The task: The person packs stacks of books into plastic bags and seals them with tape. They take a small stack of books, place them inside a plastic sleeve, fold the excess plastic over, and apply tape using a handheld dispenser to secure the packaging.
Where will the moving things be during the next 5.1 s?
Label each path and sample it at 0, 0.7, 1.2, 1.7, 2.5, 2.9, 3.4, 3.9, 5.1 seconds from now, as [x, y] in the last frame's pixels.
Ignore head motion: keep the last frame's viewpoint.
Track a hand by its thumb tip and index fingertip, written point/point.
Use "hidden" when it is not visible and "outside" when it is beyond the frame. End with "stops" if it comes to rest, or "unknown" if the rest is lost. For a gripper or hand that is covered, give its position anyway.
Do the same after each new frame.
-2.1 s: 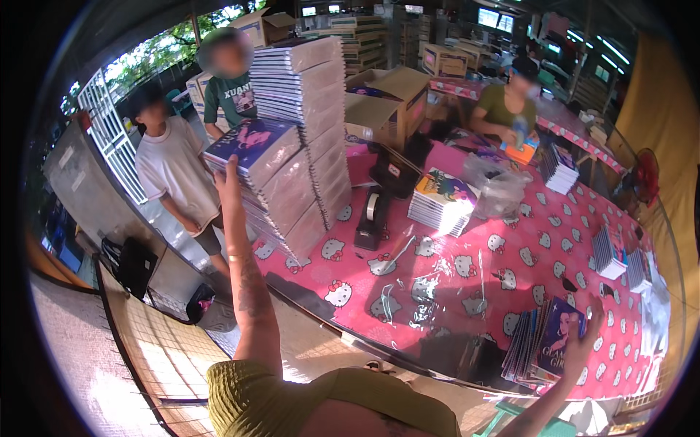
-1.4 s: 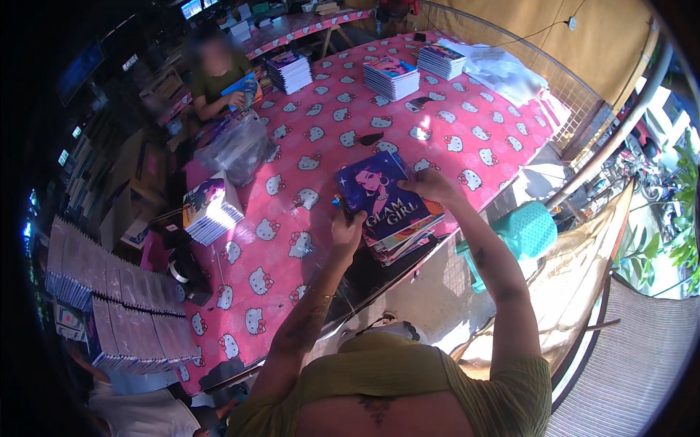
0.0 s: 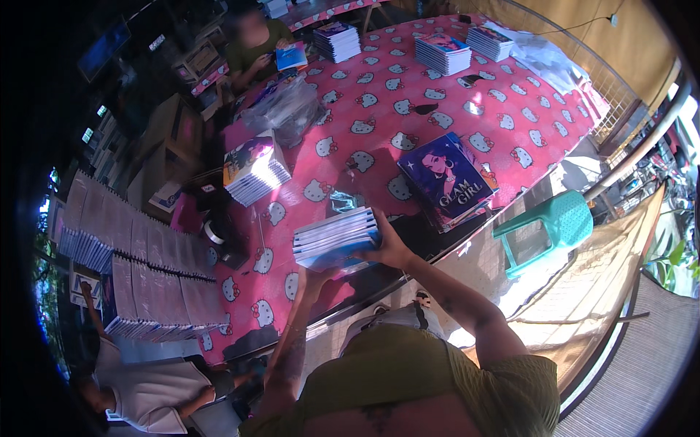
stack of Glam Girl notebooks with blue back cover: [337, 239] [339, 243] [351, 238] [307, 245] [313, 241] stops
clear plastic wrapping sheet: [334, 224] [334, 224] [334, 224] [334, 224] [344, 236] [346, 231] [344, 238] [325, 233] [330, 233]
left hand: [335, 269]/[327, 247] [334, 270]/[319, 234] [359, 257]/[336, 222] [286, 252]/[290, 256] [330, 311]/[326, 305] [331, 297]/[325, 292] [309, 297]/[307, 286] [270, 265]/[273, 267] [290, 199]/[288, 180]
right hand: [356, 256]/[363, 208] [356, 264]/[364, 213] [360, 255]/[364, 217] [330, 227]/[337, 235] [387, 287]/[381, 280] [386, 275]/[381, 271] [384, 269]/[378, 259] [356, 234]/[355, 212] [322, 282]/[312, 262]

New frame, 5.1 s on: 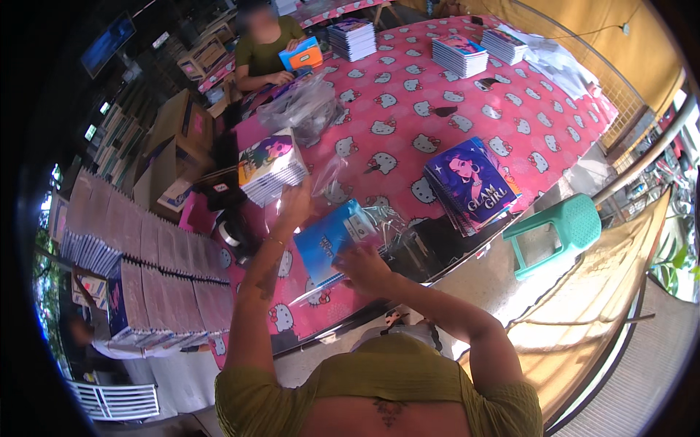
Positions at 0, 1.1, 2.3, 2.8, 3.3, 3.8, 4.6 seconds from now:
clear plastic wrapping sheet: [345, 233] [339, 232] [313, 268] [309, 261] [305, 266] [298, 270] [308, 253]
left hand: [311, 199]/[309, 179] [339, 253]/[338, 243] [347, 252]/[341, 236] [347, 254]/[341, 238] [338, 217]/[334, 212] [243, 245]/[242, 248] [325, 243]/[323, 248]
right hand: [346, 285]/[335, 264] [346, 265]/[342, 247] [362, 264]/[358, 243] [360, 274]/[350, 247] [366, 251]/[360, 241] [373, 251]/[362, 240] [371, 263]/[361, 246]

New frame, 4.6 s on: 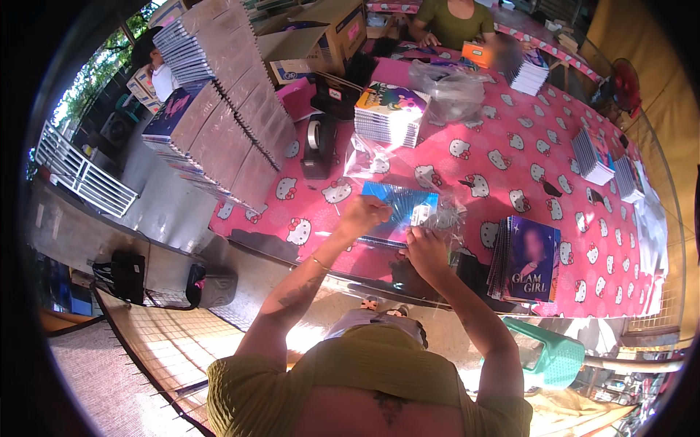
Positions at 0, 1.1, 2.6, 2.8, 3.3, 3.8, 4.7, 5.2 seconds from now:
stack of Glam Girl notebooks with blue back cover: [398, 214] [403, 213] [382, 206] [381, 201] [377, 207] [382, 209] [386, 212] [394, 203]
clear plastic wrapping sheet: [405, 212] [409, 207] [388, 201] [391, 195] [384, 195] [387, 195] [387, 198] [396, 189]
left hand: [387, 207]/[381, 209] [408, 256]/[409, 239] [315, 155]/[313, 158] [309, 167]/[312, 168] [300, 170]/[299, 171] [345, 159]/[351, 150] [336, 161]/[350, 153] [350, 157]/[357, 153]
right hand: [405, 252]/[410, 233] [417, 184]/[420, 176] [344, 183]/[364, 174] [341, 169]/[358, 168] [335, 175]/[349, 168] [337, 182]/[355, 174] [357, 202]/[356, 174] [396, 206]/[414, 170]

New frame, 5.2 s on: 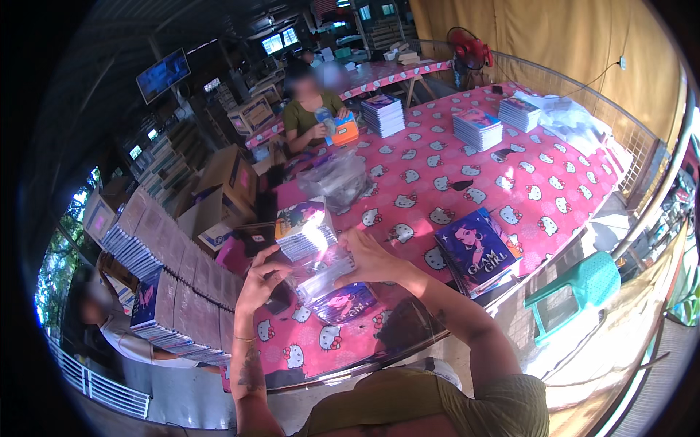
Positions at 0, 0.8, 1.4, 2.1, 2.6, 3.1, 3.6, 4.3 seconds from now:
clear plastic wrapping sheet: [329, 280] [332, 289] [332, 287] [326, 289] [327, 289] [332, 294] [336, 291] [334, 288]
left hand: [286, 278]/[288, 272] [326, 279]/[319, 257] [284, 265]/[282, 260] [292, 269]/[288, 253] [290, 271]/[290, 262] [308, 299]/[297, 276] [316, 290]/[311, 286] [297, 261]/[301, 264]
right hand: [335, 291]/[331, 258] [331, 295]/[323, 287] [314, 270]/[311, 260] [296, 272]/[297, 266] [311, 283]/[308, 272] [332, 299]/[309, 273] [335, 292]/[325, 279] [330, 275]/[329, 270]

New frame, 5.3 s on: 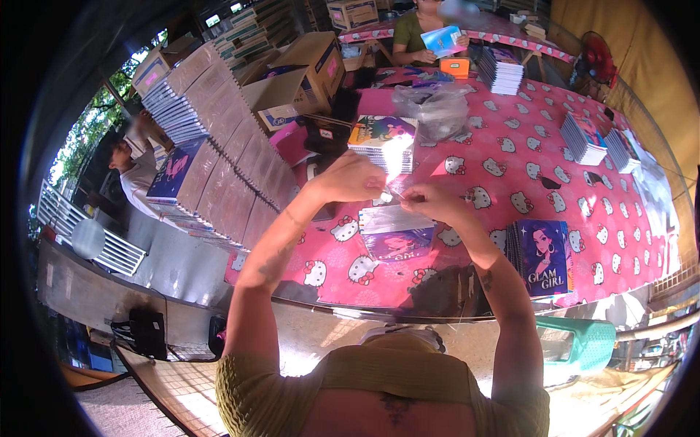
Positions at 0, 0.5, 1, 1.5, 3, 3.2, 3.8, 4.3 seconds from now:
stack of Glam Girl notebooks with blue back cover: [397, 231] [398, 232] [415, 224] [415, 234] [410, 243] [408, 244] [415, 241] [419, 238]
clear plastic wrapping sheet: [395, 223] [399, 224] [417, 217] [417, 225] [417, 232] [415, 231] [421, 227] [420, 227]
left hand: [381, 191]/[376, 185] [385, 202]/[386, 189] [405, 222]/[387, 200] [377, 216]/[377, 198] [346, 202]/[349, 195] [344, 205]/[349, 198] [361, 209]/[365, 191] [390, 209]/[394, 204]
right hand: [403, 206]/[404, 201] [395, 207]/[400, 176] [411, 254]/[385, 248] [434, 226]/[434, 201] [377, 219]/[381, 213] [373, 209]/[374, 203] [362, 228]/[375, 219] [442, 253]/[446, 219]

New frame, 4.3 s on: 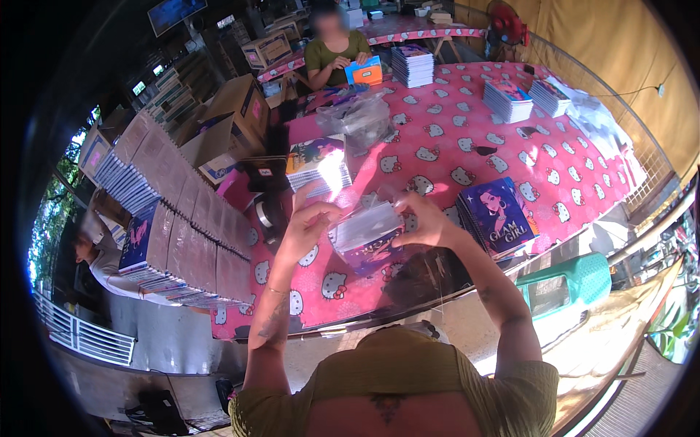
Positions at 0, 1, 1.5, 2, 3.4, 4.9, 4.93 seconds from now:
stack of Glam Girl notebooks with blue back cover: [369, 237] [373, 238] [366, 241] [367, 241] [354, 241] [357, 233] [359, 232]
clear plastic wrapping sheet: [366, 227] [370, 228] [362, 232] [362, 231] [352, 234] [356, 230] [358, 228]
left hand: [334, 220]/[336, 214] [363, 239]/[365, 212] [340, 227]/[339, 209] [326, 236]/[330, 223] [269, 217]/[268, 222] [344, 260]/[330, 233] [352, 262]/[334, 235]
right hand: [395, 244]/[388, 212] [359, 208]/[359, 188] [351, 222]/[340, 199] [351, 230]/[341, 209] [357, 216]/[356, 204] [432, 187]/[447, 167] [442, 186]/[458, 166]

